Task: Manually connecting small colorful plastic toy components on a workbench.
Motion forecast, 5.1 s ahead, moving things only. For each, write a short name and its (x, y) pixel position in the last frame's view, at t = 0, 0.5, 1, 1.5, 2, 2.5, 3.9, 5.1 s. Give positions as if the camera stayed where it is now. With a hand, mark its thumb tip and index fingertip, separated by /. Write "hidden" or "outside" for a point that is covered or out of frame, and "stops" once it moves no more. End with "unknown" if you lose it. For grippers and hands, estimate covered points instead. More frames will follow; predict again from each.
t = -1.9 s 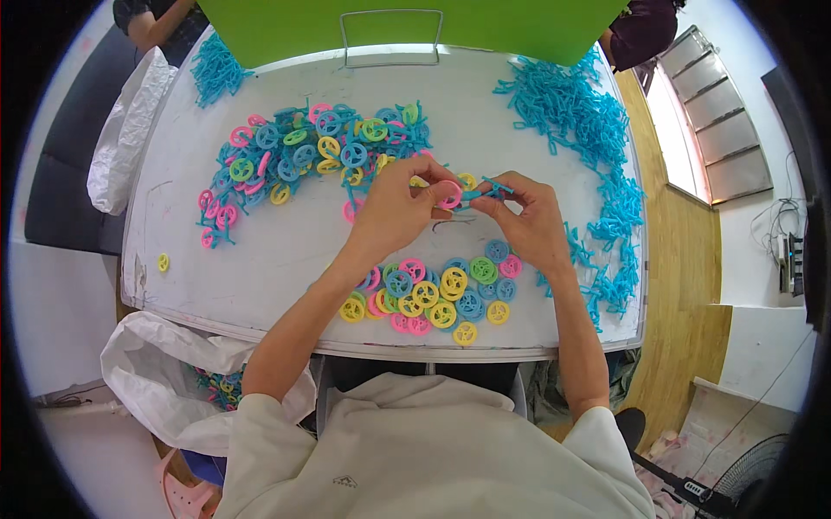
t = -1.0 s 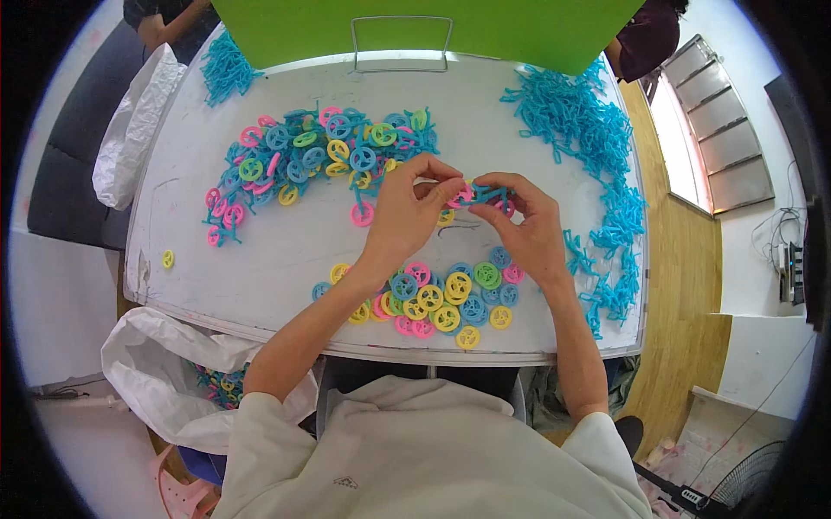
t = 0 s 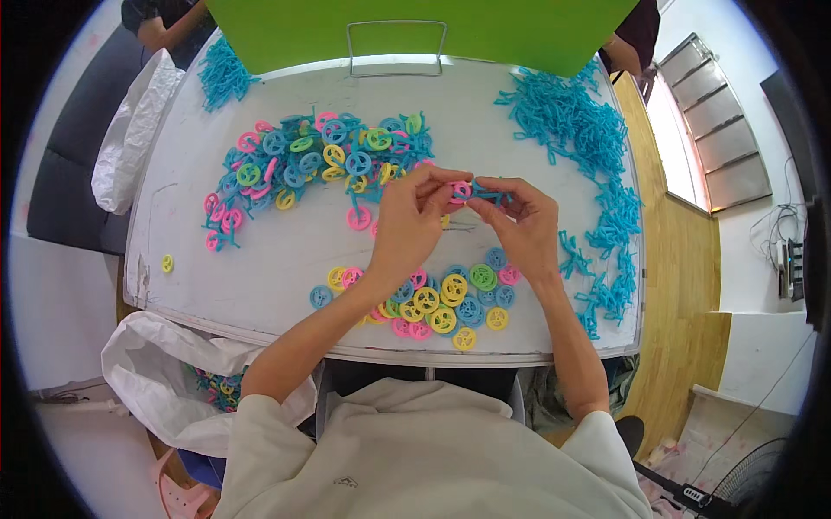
pink toy wheel: (461, 192) (439, 183) (417, 175) hidden hidden hidden hidden hidden
teal toy bicycle frame: hidden (594, 241) (572, 221) (493, 196) (478, 205) (479, 202) (452, 180) (526, 172)
blue toy wheel: hidden (496, 257) (489, 248) (453, 187) (447, 201) (449, 202) (426, 172) hidden
teal toy bicycle frame: hidden hidden hidden (519, 207) (508, 213) (508, 211) (511, 206) (513, 231)
left hand: (451, 185)/(464, 174) (425, 163)/(440, 142) (491, 252)/(491, 238) (453, 187)/(459, 175) (444, 200)/(453, 189) (449, 200)/(458, 183) (434, 171)/(439, 158) (504, 260)/(507, 244)
right hand: (476, 202)/(479, 179) (585, 243)/(589, 224) (560, 228)/(567, 220) (486, 205)/(486, 189) (499, 214)/(480, 198) (482, 210)/(477, 196) (490, 215)/(482, 188) (522, 172)/(514, 164)

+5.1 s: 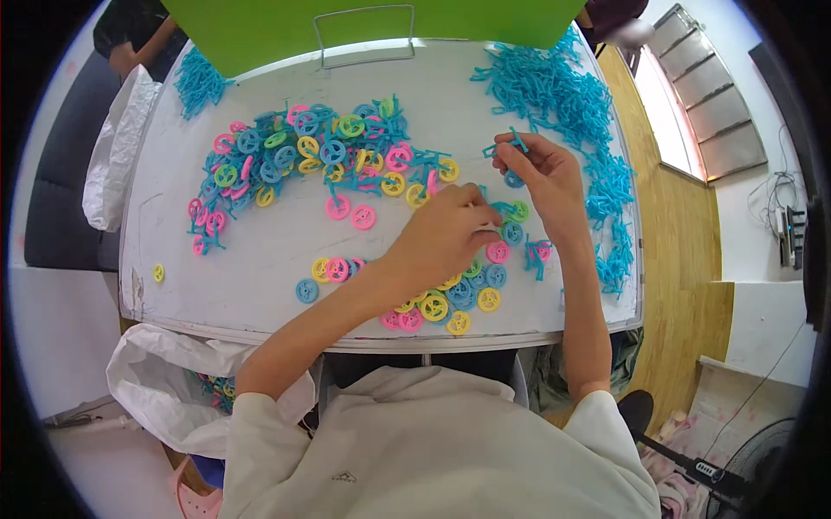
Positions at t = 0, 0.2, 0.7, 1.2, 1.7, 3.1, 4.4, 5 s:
teal toy bicycle frame: (508, 147) (513, 139) (494, 164) (477, 169) (477, 168) (372, 82) stops
blue toy wheel: hidden hidden hidden hidden (480, 205) hidden (387, 79) (387, 79)
blue toy wheel: (512, 234) (498, 215) (461, 166) (447, 165) (453, 167) hidden (358, 76) (358, 76)
teal toy bicycle frame: (503, 209) (503, 209) (503, 209) (503, 209) hidden (499, 208) (472, 181) (479, 167)
green toy wheel: hidden hidden (457, 242) (457, 242) (457, 242) hidden (441, 188) (454, 166)
left hand: (493, 239)/(495, 223) (514, 240)/(518, 221) (458, 158)/(460, 154) (444, 161)/(445, 156) (444, 162)/(451, 148) (461, 214)/(469, 203) (437, 184)/(441, 178) (445, 167)/(449, 153)
right hand: (504, 147)/(496, 140) (510, 143)/(502, 135) (487, 170)/(487, 161) (467, 176)/(467, 169) (471, 169)/(475, 155) (496, 214)/(494, 181) (467, 197)/(461, 182) (471, 182)/(473, 154)

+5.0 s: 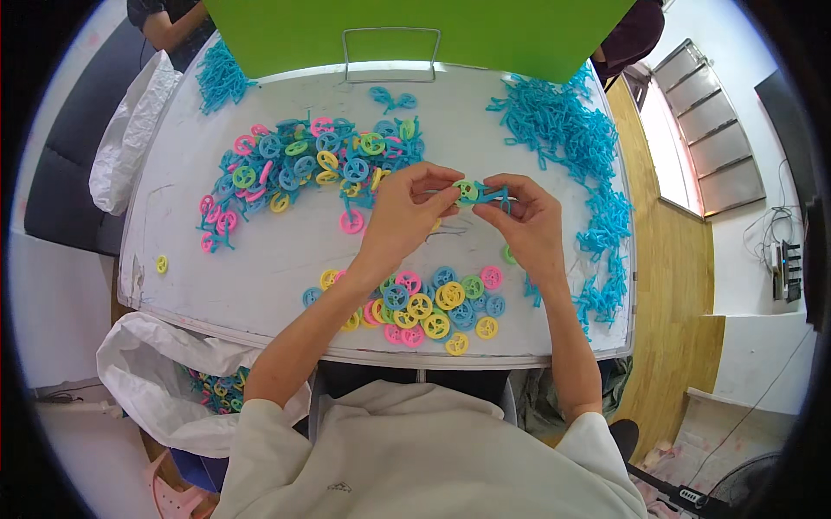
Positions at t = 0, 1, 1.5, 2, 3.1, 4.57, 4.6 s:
teal toy bicycle frame: (491, 196) (482, 193) (535, 184) (535, 178) (484, 204) hidden hidden
green toy wheel: (466, 192) (460, 189) (513, 195) hidden (481, 230) (369, 142) (369, 142)
green toy wheel: (510, 254) (510, 254) (510, 254) (489, 218) (464, 192) (379, 135) (379, 135)
teal toy bicycle frame: (532, 291) (532, 291) (532, 291) (532, 291) hidden (539, 272) (540, 270)
left hand: (456, 192)/(461, 179) (456, 196)/(457, 183) (494, 216)/(495, 195) (489, 227)/(485, 213) (455, 187)/(460, 178) (493, 269)/(500, 258) (493, 271)/(500, 260)
right hand: (479, 208)/(484, 182) (481, 208)/(484, 186) (528, 173)/(525, 155) (525, 173)/(513, 169) (481, 199)/(481, 186) (536, 286)/(537, 257) (537, 284)/(539, 257)

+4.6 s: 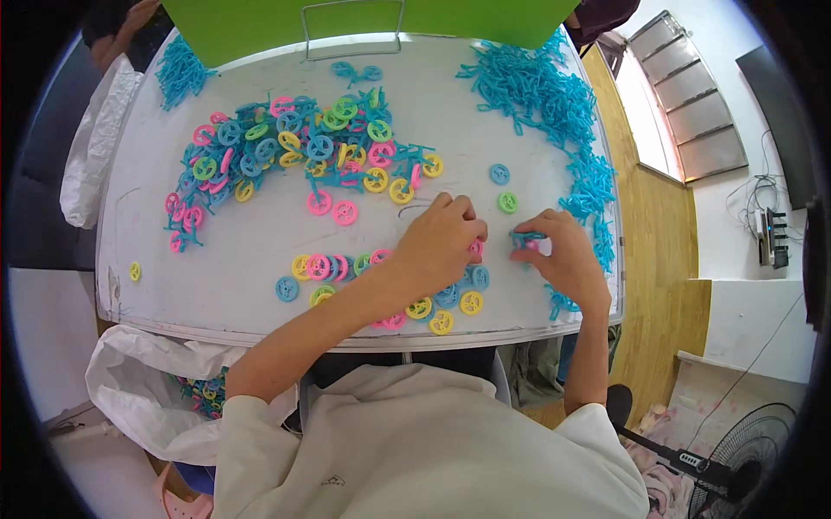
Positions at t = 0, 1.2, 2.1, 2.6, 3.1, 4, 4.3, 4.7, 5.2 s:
teal toy bicycle frame: (525, 240) (470, 180) (479, 153) (471, 163) (469, 162) (490, 148) (479, 163) stops
pink toy wheel: (476, 249) (439, 183) (454, 160) (445, 166) (443, 163) (492, 188) (495, 186) (498, 184) (491, 187)
pink toy wheel: (345, 211) (345, 211) (345, 211) (345, 211) (345, 211) (351, 213) (353, 214) (381, 168) (435, 163)
left hand: (475, 244)/(482, 232) (441, 179)/(443, 170) (448, 166)/(448, 146) (439, 158)/(443, 146) (433, 156)/(438, 143) (433, 176)/(438, 157) (349, 219)/(359, 198) (399, 182)/(395, 171) (436, 156)/(430, 161)
right hand: (522, 255)/(522, 226) (461, 191)/(454, 172) (467, 165)/(470, 140) (460, 180)/(461, 153) (457, 173)/(464, 153) (497, 150)/(477, 125) (463, 169)/(454, 149) (462, 167)/(458, 160) (459, 167)/(451, 162)

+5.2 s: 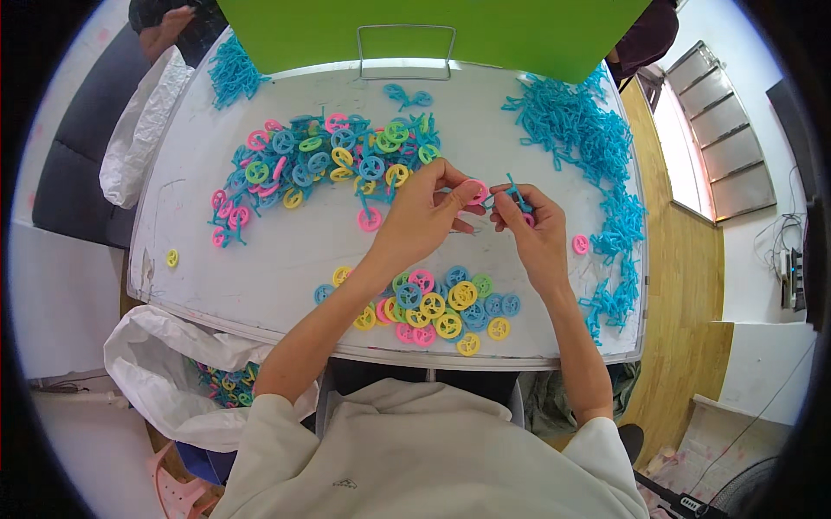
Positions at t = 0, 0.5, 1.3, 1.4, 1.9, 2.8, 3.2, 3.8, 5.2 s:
teal toy bicycle frame: (514, 195) (505, 203) (501, 206) (501, 206) (497, 202) (489, 211) hidden hidden hidden
pink toy wheel: (527, 219) (502, 232) (498, 236) (498, 236) (499, 232) (486, 234) (415, 157) (387, 170) (387, 170)
pink toy wheel: (476, 192) (471, 197) (479, 193) (481, 194) (474, 190) (476, 194) (403, 129) (387, 130) (387, 130)
teal toy bicycle frame: hidden hidden hidden hidden hidden hidden hidden (605, 305) (498, 196)
blue toy wheel: hidden hidden hidden hidden hidden (456, 277) (456, 277) (459, 274) (471, 191)
left hand: (478, 185)/(471, 190) (473, 188)/(467, 192) (472, 187)/(477, 182) (474, 189)/(480, 183) (468, 183)/(474, 177) (468, 189)/(472, 185) (396, 128)/(399, 116) (461, 281)/(459, 266) (472, 184)/(473, 188)
right hand: (499, 198)/(491, 192) (489, 200)/(487, 195) (493, 202)/(490, 193) (494, 202)/(491, 192) (492, 201)/(488, 190) (489, 205)/(489, 195) (521, 199)/(511, 178) (602, 312)/(604, 291) (490, 205)/(494, 176)

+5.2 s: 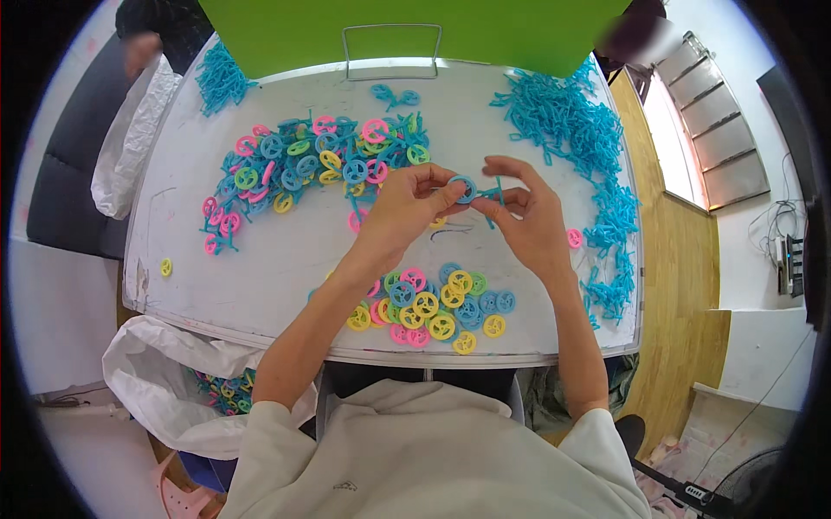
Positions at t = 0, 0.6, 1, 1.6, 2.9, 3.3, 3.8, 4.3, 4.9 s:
teal toy bicycle frame: (488, 193) (482, 195) (481, 199) (478, 193) (500, 198) (516, 181) (484, 198) (486, 196) (494, 188)
blue toy wheel: (461, 189) (452, 195) (450, 198) (459, 187) (475, 199) hidden hidden hidden (502, 214)
blue toy wheel: (449, 272) (449, 272) (449, 272) (449, 272) (449, 272) (457, 260) (451, 190) (454, 191) (474, 188)
left hand: (462, 182)/(463, 186) (451, 192)/(449, 192) (448, 199)/(449, 195) (453, 183)/(454, 174) (454, 223)/(461, 207) (447, 265)/(459, 245) (453, 185)/(460, 177) (450, 186)/(453, 181) (463, 192)/(468, 176)
right hand: (481, 203)/(484, 173) (471, 204)/(470, 193) (471, 205)/(473, 193) (473, 201)/(474, 180) (497, 205)/(489, 202) (514, 179)/(508, 180) (482, 206)/(487, 199) (474, 205)/(479, 205) (495, 180)/(487, 193)

